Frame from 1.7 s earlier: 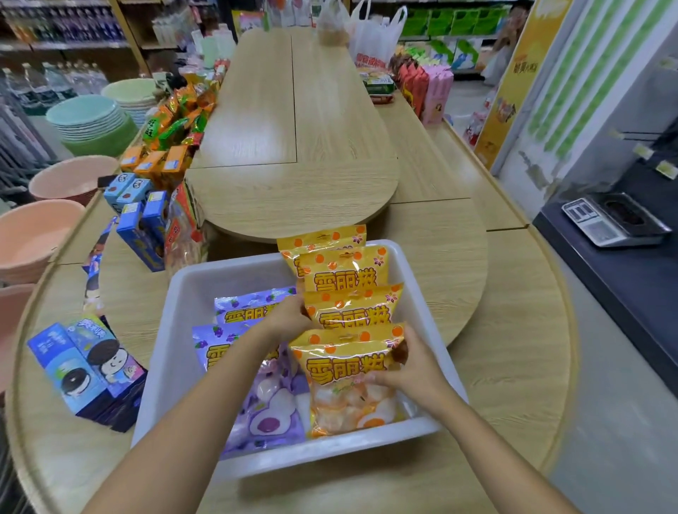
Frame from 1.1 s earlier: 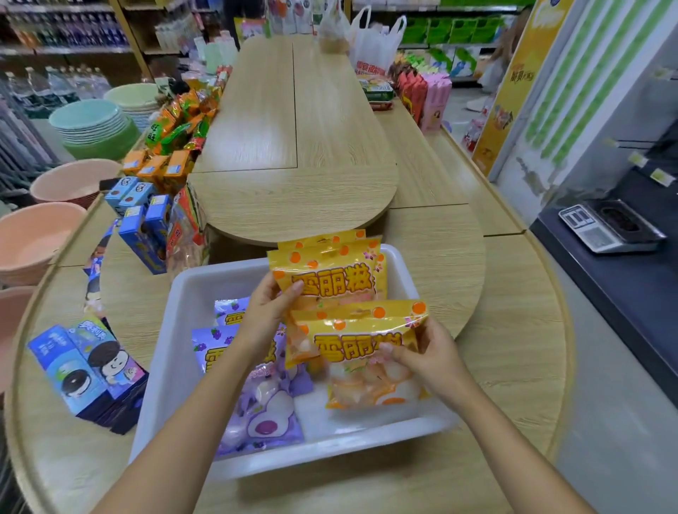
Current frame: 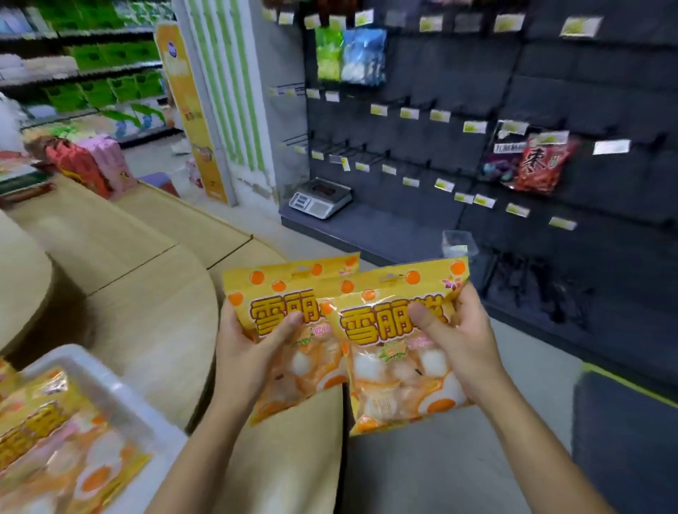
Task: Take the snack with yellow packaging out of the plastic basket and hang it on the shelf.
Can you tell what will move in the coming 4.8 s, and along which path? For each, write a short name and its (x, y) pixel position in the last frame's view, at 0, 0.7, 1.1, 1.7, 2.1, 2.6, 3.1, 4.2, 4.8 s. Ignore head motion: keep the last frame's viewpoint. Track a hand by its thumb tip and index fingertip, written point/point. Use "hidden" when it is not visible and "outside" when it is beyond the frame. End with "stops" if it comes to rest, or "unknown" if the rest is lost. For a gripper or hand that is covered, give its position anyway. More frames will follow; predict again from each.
yellow marshmallow bag: (400, 346) (492, 146) (481, 74) (468, 26) outside outside outside outside outside
yellow marshmallow bag: (291, 337) (407, 167) (413, 101) (415, 55) (411, 28) outside outside outside outside
left hand: (298, 321)/(273, 297) (408, 150)/(397, 139) (415, 86)/(408, 81) (415, 42)/(411, 38) (411, 12)/(409, 8) outside outside outside outside
right hand: (412, 309)/(428, 280) (506, 126)/(520, 117) (497, 56)/(509, 52) (480, 3)/(491, 0) outside outside outside outside outside

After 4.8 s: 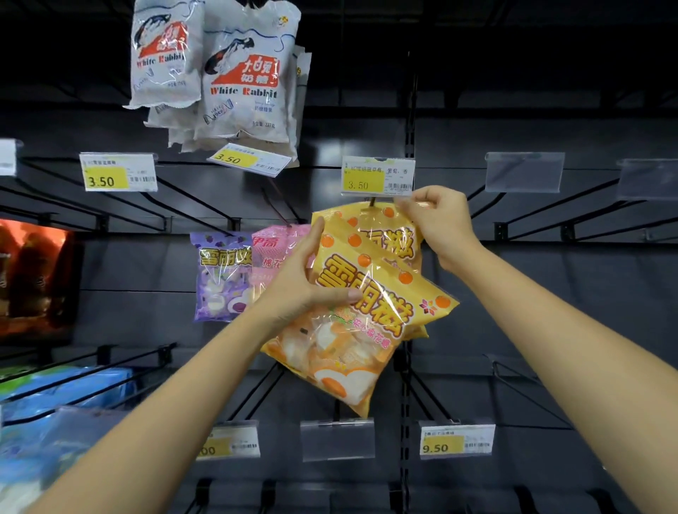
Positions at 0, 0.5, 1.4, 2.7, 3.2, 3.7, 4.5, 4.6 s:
yellow marshmallow bag: (352, 320) (354, 309) (373, 261) (368, 276) (372, 275) (349, 304) hidden hidden
left hand: (361, 302)/(331, 227) (356, 286)/(332, 250) (340, 190)/(347, 198) (349, 250)/(315, 221) (368, 290)/(335, 244) (270, 426)/(278, 417) unknown
right hand: (396, 197)/(399, 205) (409, 237)/(413, 242) (407, 195)/(407, 195) (398, 235)/(421, 209) (393, 260)/(411, 244) (349, 412)/(341, 414) unknown

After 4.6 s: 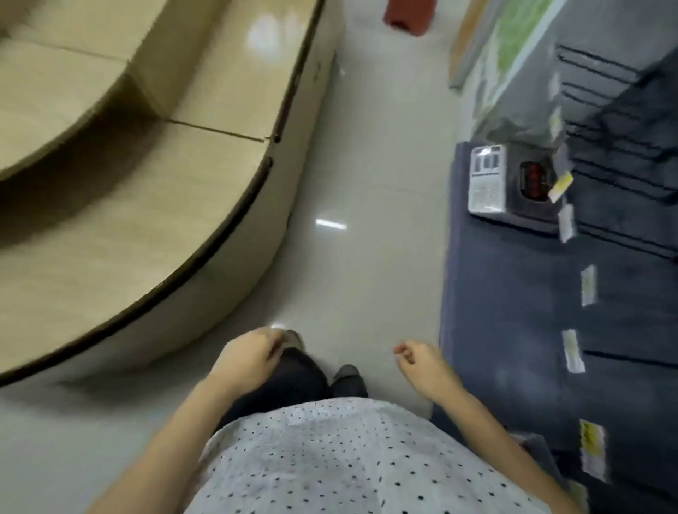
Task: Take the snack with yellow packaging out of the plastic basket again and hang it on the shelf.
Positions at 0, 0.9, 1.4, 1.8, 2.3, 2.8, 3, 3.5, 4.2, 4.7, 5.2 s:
left hand: (281, 343)/(288, 339) outside outside outside outside outside outside outside outside outside outside
right hand: (400, 354)/(393, 353) outside outside outside outside outside outside outside outside outside outside

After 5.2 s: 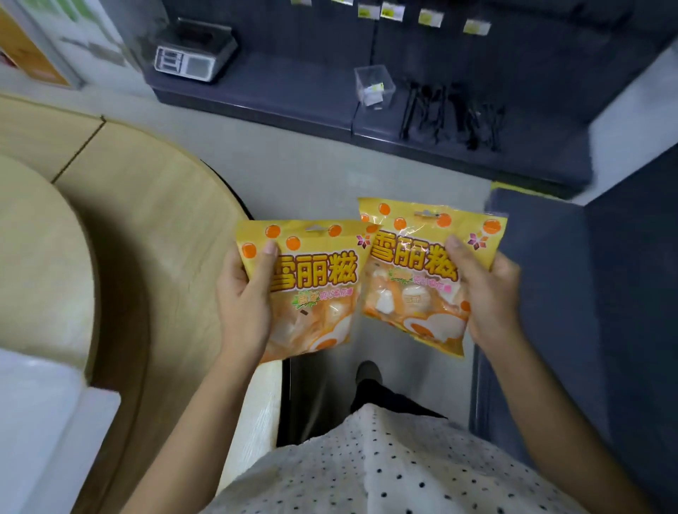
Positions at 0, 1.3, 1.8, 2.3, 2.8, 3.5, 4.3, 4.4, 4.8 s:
yellow marshmallow bag: (424, 273) outside outside outside outside outside outside outside hidden
yellow marshmallow bag: (305, 286) outside outside outside outside outside outside outside outside
left hand: (270, 240)/(278, 249) outside unknown
right hand: (446, 236)/(441, 238) outside unknown

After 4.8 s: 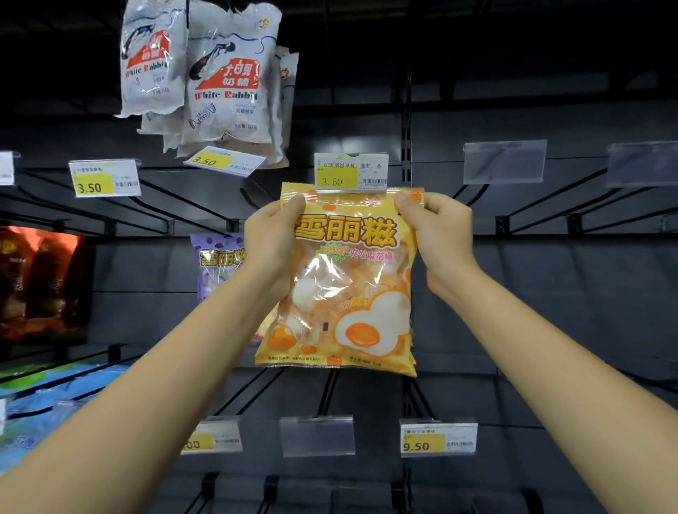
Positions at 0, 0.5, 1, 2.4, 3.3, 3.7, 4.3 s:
left hand: (304, 203)/(312, 211) (306, 191)/(309, 203) (302, 206)/(307, 217) outside unknown
right hand: (400, 196)/(402, 219) (399, 193)/(399, 211) (390, 204)/(399, 229) outside unknown

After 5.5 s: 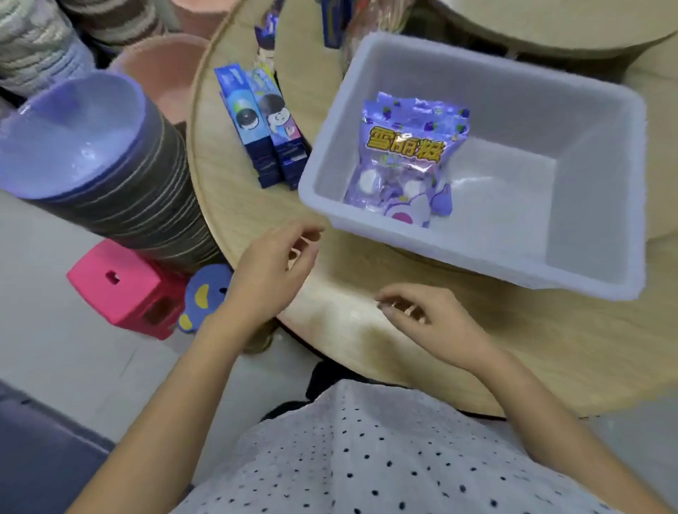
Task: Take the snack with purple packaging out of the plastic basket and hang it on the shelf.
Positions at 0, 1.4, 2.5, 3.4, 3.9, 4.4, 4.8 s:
purple marshmallow bag: (400, 164) (414, 180) (468, 131) outside outside outside outside
purple marshmallow bag: (447, 159) (459, 109) outside outside outside outside outside
left hand: (314, 236)/(324, 220) (402, 152)/(396, 113) (490, 7)/(471, 16) outside outside outside outside
right hand: (387, 303)/(374, 296) (489, 110)/(493, 104) outside outside outside outside outside

